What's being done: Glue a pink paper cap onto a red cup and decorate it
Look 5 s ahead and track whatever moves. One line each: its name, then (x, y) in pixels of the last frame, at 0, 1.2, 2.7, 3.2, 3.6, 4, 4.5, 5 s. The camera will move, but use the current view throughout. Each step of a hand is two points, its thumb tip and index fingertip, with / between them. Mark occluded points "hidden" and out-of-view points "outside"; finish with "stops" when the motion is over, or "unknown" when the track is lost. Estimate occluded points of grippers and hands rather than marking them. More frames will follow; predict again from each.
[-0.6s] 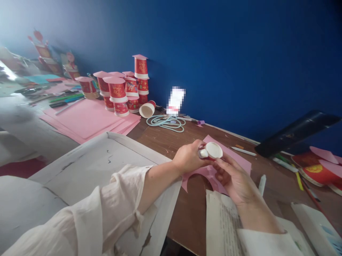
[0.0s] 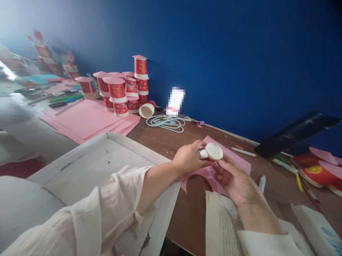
red paper cup: (212, 155) (211, 155) (201, 143) (212, 159) (210, 161) stops
white glue stick: (203, 154) (202, 151) (194, 140) (206, 154) (193, 132) (184, 135) (179, 133) (188, 135)
pink paper cone cap: hidden hidden (233, 144) (218, 151) stops
left hand: (214, 164)/(206, 148) (215, 163)/(207, 151) (205, 150)/(197, 137) (213, 168)/(208, 156) (202, 142)/(197, 139) (191, 142)/(184, 140) (191, 140)/(183, 134) (205, 137)/(196, 149)
right hand: (218, 159)/(215, 150) (245, 157)/(242, 152) (238, 153)/(244, 145) (231, 155)/(231, 151) stops

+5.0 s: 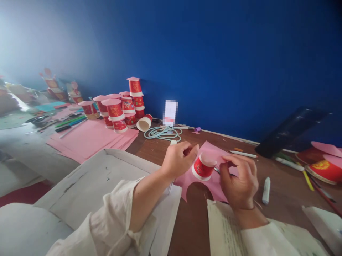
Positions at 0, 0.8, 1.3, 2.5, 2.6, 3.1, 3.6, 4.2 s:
left hand: (197, 146)/(191, 157) (203, 149)/(196, 154) (202, 152)/(197, 155) (204, 156)/(197, 158) (204, 156)/(197, 158) (206, 157)/(195, 159) (205, 157)/(195, 159) (208, 154)/(197, 154)
right hand: (225, 161)/(223, 157) (226, 162)/(230, 153) (224, 155)/(224, 166) (217, 159)/(220, 168) (217, 159)/(220, 168) (217, 160)/(219, 168) (216, 160)/(219, 167) (219, 158)/(220, 166)

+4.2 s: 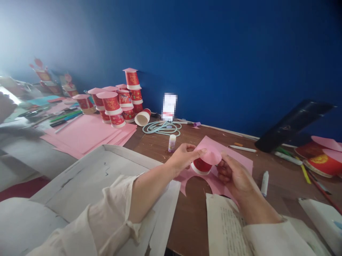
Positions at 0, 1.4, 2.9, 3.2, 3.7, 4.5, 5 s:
left hand: (208, 148)/(196, 149) (206, 147)/(199, 131) (200, 151)/(206, 136) (198, 158)/(205, 138) (198, 159)/(205, 138) (201, 161)/(205, 141) (202, 163)/(203, 142)
right hand: (219, 152)/(220, 160) (233, 148)/(234, 136) (234, 156)/(237, 136) (230, 159)/(228, 140) (225, 160)/(226, 142) (229, 166)/(233, 144) (225, 166)/(228, 147)

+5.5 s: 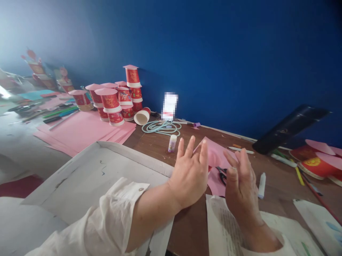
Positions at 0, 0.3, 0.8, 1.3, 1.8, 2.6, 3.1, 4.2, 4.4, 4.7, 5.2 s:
left hand: (201, 163)/(206, 141) (205, 168)/(207, 147) (202, 165)/(205, 145) (201, 169)/(209, 148) (202, 171)/(210, 149) (208, 176)/(216, 155) (203, 172)/(211, 152) (201, 166)/(205, 146) (200, 165)/(205, 146) (201, 165)/(207, 147) (202, 160)/(207, 139)
right hand: (230, 169)/(245, 148) (222, 172)/(235, 150) (223, 171)/(235, 150) (217, 186)/(235, 161) (215, 185)/(232, 160) (218, 184)/(233, 159) (219, 182)/(237, 159) (212, 176)/(238, 155) (210, 175)/(236, 154) (210, 175)/(233, 154) (208, 170)/(232, 146)

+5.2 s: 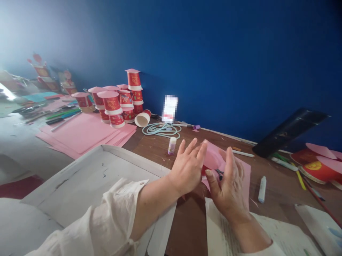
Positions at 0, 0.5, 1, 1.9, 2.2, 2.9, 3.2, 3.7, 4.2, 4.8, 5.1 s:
red paper cup: (205, 171) (205, 171) (205, 171) (205, 171) (205, 171) (205, 171) (205, 171) (202, 167) (202, 163) (205, 165) (206, 166)
left hand: (202, 162)/(206, 141) (200, 161)/(207, 142) (203, 163)/(208, 143) (203, 164)/(209, 145) (203, 166)/(208, 144) (202, 170)/(207, 145) (197, 168)/(201, 139) (210, 178)/(193, 144) (205, 167)/(199, 156) (208, 165)/(201, 146) (208, 165)/(201, 146)
right hand: (206, 172)/(231, 148) (204, 169)/(227, 147) (206, 166)/(225, 143) (203, 162)/(219, 141) (211, 169)/(230, 145) (204, 173)/(225, 150) (214, 169)/(243, 149) (206, 171)/(231, 152) (202, 171)/(228, 152) (216, 168)/(228, 152) unknown

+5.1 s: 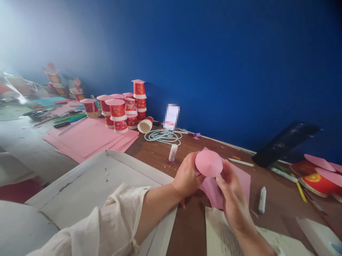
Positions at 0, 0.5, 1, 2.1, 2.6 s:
red paper cup: (206, 174) (208, 174) (212, 173) (213, 177) (210, 180)
pink paper cone cap: (208, 163) (207, 161) (208, 157) (213, 161) (214, 168)
left hand: (208, 173)/(201, 154) (218, 178)/(208, 159) (219, 176)/(210, 166) (221, 184)/(214, 166) (222, 192)/(216, 167)

